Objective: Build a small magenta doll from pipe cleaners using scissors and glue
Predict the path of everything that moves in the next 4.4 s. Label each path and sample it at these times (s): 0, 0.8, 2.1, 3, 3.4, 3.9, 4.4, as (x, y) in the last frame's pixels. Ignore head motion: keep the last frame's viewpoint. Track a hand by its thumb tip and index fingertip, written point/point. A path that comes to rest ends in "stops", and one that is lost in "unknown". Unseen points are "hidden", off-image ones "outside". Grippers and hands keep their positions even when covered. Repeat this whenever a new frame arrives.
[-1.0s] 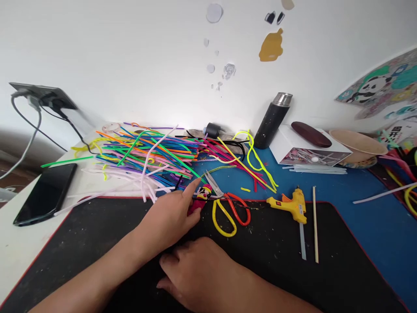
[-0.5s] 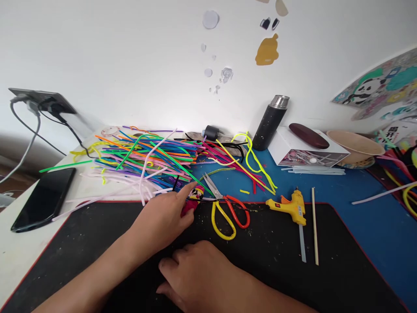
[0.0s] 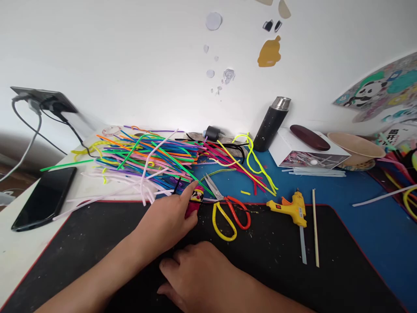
left hand: (190, 209)/(194, 183) (188, 222)/(189, 193) (198, 203)/(183, 207) (189, 206)/(175, 218) (189, 207)/(176, 219) (190, 206)/(179, 216) (194, 211)/(183, 221)
right hand: (154, 299)/(169, 275) (157, 275)/(169, 265) (203, 223)/(207, 224) (208, 212)/(213, 214) (209, 213)/(211, 213) (207, 216)/(212, 215) (206, 218)/(211, 215)

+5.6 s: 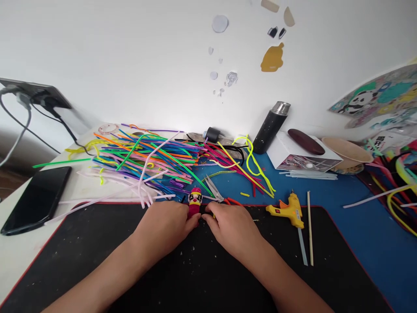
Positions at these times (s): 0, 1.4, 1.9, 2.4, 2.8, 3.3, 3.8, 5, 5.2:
magenta pipe cleaner doll: (195, 203) (197, 219) stops
black pipe cleaner piece: hidden (181, 181) (202, 195) (206, 198) (203, 200) (205, 196) (205, 200) stops
left hand: (196, 212)/(183, 223) (179, 189)/(175, 194) (196, 195)/(198, 197) (198, 197)/(200, 199) (201, 201)/(202, 200) (199, 197)/(200, 198) (201, 201)/(203, 200) (196, 195)/(200, 194) (196, 196)/(200, 196)
right hand: (207, 215)/(210, 218) (197, 218)/(194, 225) (212, 199)/(208, 202) (212, 200)/(209, 200) (213, 203)/(210, 205) (213, 200)/(209, 194) (211, 202)/(206, 202) stops

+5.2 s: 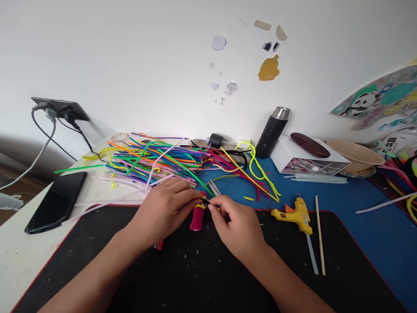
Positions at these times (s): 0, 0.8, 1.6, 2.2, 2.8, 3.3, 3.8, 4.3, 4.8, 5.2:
black pipe cleaner piece: (205, 201) (205, 202) (208, 201) (207, 202) (208, 200) (207, 203) (207, 204) (206, 202) (195, 186) (196, 193)
left hand: (198, 197)/(203, 197) (200, 199)/(204, 199) (201, 202)/(205, 201) (202, 204)/(207, 200) (201, 201)/(205, 201) (204, 204)/(208, 201) (205, 206)/(207, 205) (202, 203)/(204, 204) (189, 187)/(192, 188) (189, 193)/(196, 196)
right hand: (213, 205)/(209, 206) (213, 204)/(208, 202) (215, 203)/(211, 204) (215, 204)/(209, 204) (214, 203)/(209, 196) (214, 205)/(209, 205) (212, 206)/(208, 208) (213, 205)/(208, 204) (206, 213)/(199, 212) (207, 212)/(201, 213)

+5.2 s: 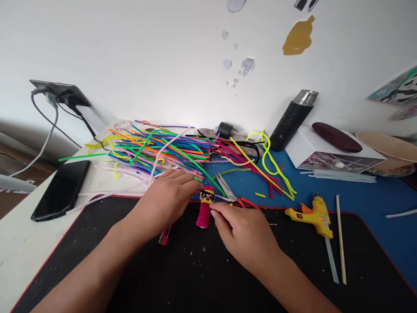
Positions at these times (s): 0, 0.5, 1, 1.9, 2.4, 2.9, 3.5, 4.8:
black pipe cleaner piece: (203, 189) (203, 189) (197, 202) (200, 206) stops
left hand: (195, 188)/(203, 191) (196, 187)/(201, 191) (195, 203)/(189, 212) (199, 211)/(195, 222) stops
right hand: (215, 210)/(208, 210) (199, 235)/(193, 238) (190, 262)/(182, 263) (175, 277)/(180, 278) (176, 274)/(179, 276) (174, 275)/(179, 275) stops

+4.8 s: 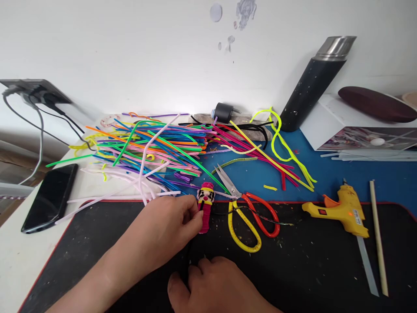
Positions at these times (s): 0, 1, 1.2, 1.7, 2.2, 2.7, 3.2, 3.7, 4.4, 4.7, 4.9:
black pipe cleaner piece: (198, 209) (204, 200) (211, 206) (212, 213) (209, 212) (208, 208) (209, 209) (209, 209) (193, 190) stops
left hand: (197, 213)/(191, 227) (199, 203)/(194, 219) (202, 212)/(197, 231) (210, 222)/(208, 234) (210, 222)/(207, 234) (205, 217)/(201, 232) (206, 216)/(202, 234) (206, 215)/(203, 227) (191, 194)/(188, 206) stops
right hand: (173, 286)/(178, 286) (209, 217)/(205, 223) (218, 204)/(216, 204) (216, 209)/(217, 216) (213, 212)/(213, 217) (214, 207)/(215, 209) (213, 210)/(213, 212) (214, 211)/(214, 215) stops

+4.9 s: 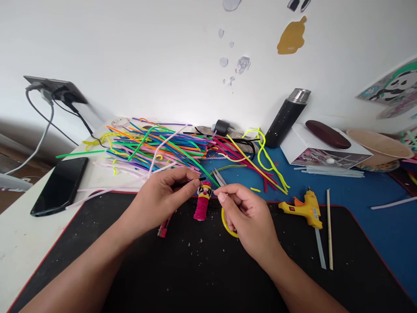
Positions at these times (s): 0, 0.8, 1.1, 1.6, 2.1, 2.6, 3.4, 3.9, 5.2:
black pipe cleaner piece: (201, 179) (202, 180) (202, 180) (202, 180) (195, 171) (191, 168) (194, 171) (195, 174) (201, 178)
red and yellow handled scissors: (222, 183) (222, 183) (222, 183) (222, 183) (222, 183) (222, 183) (222, 183) (234, 210) (260, 299)
left hand: (202, 181)/(197, 191) (202, 182)/(199, 191) (201, 182)/(199, 191) (202, 183)/(200, 192) (196, 173)/(194, 182) (192, 170)/(190, 180) (194, 172)/(192, 183) (194, 175)/(194, 185) (199, 180)/(200, 187)
right hand: (218, 192)/(214, 197) (219, 192)/(214, 197) (218, 192)/(213, 198) (215, 196)/(210, 201) (217, 198)/(212, 201) (239, 184)/(236, 186) (245, 222)/(242, 220) (250, 230)/(249, 228) outside/(251, 288)

